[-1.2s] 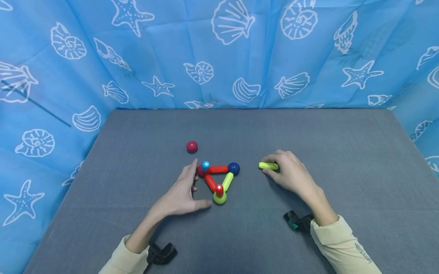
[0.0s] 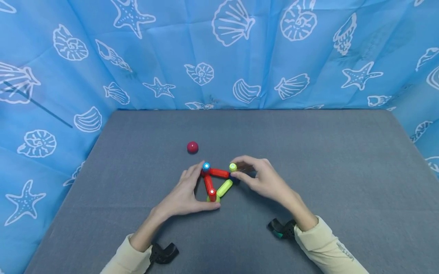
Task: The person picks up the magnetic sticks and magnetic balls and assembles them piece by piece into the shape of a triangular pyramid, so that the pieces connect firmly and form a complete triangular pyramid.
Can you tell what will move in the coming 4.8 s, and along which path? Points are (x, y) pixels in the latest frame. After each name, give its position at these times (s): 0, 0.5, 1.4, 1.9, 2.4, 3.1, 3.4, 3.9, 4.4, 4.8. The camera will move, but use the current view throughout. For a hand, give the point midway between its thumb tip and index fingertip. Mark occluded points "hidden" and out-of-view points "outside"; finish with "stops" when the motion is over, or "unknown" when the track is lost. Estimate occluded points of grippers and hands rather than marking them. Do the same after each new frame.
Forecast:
triangular magnetic stick and ball assembly: (217, 182) (216, 183) (198, 188) (192, 189) (192, 189) (192, 188) (195, 188) (200, 188) (207, 187) (209, 185)
lime green magnetic stick: (233, 168) (232, 169) (212, 178) (206, 180) (207, 180) (207, 180) (209, 180) (215, 181) (221, 175) (223, 172)
red magnetic ball: (193, 147) (193, 147) (193, 147) (193, 147) (193, 147) (200, 152) (205, 154) (211, 156) (224, 161) (231, 160)
left hand: (217, 181) (216, 182) (196, 186) (189, 187) (189, 187) (190, 187) (192, 187) (197, 187) (204, 186) (207, 184)
right hand: (236, 172) (234, 173) (225, 164) (205, 150) (196, 148) (201, 154) (205, 156) (211, 158) (225, 163) (231, 162)

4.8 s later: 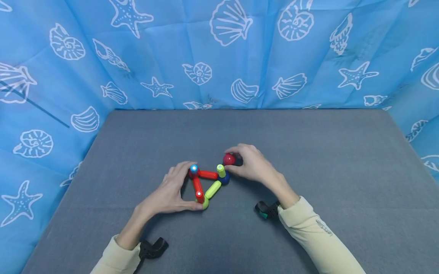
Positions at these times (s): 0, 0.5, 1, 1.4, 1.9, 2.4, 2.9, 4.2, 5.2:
red magnetic ball: (229, 160) (227, 151) (213, 158) (203, 166) (202, 169) (201, 171) (202, 174) (202, 173) (207, 173)
right hand: (229, 161) (227, 154) (213, 161) (203, 170) (201, 173) (202, 175) (202, 176) (218, 173) (216, 175)

